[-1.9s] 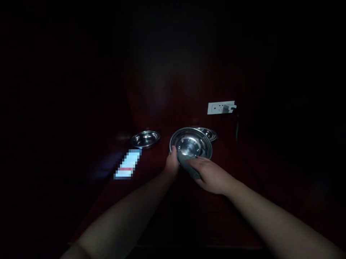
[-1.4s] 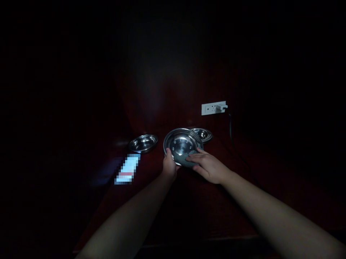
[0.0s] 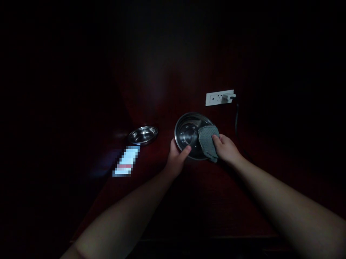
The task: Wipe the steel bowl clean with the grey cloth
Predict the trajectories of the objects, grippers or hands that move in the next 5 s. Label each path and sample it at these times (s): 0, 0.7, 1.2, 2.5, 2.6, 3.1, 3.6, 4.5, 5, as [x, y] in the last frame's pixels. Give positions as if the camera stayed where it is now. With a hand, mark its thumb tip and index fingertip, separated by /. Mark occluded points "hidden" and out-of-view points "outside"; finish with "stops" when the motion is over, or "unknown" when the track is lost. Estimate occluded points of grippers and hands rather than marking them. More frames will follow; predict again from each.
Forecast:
steel bowl: [194, 136] [191, 137] [192, 141] [188, 141] stops
grey cloth: [208, 141] [207, 143] [208, 144] [205, 148] stops

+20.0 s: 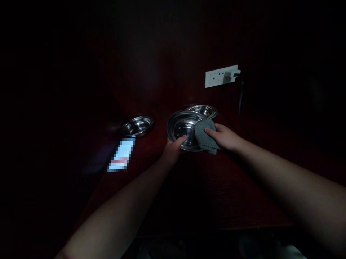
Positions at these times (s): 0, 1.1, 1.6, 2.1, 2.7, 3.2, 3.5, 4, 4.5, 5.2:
right hand: [204, 129]/[202, 131] [204, 130]/[203, 131] [203, 130]/[203, 131] [204, 130]/[202, 131] [204, 130]/[203, 131] [204, 130]/[203, 131] [203, 130]/[202, 131] [204, 130]/[203, 132] [207, 127]/[206, 133] [210, 123]/[208, 129]

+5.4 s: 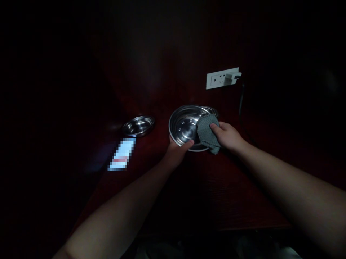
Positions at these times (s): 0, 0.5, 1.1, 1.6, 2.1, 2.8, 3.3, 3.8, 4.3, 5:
left hand: [194, 140]/[180, 125] [188, 138]/[182, 130] [188, 138]/[182, 130] [186, 139]/[184, 133] [191, 137]/[182, 128] [186, 135]/[187, 132] [190, 136]/[184, 127] [188, 136]/[185, 129] [184, 133]/[190, 133] [184, 133]/[178, 125]

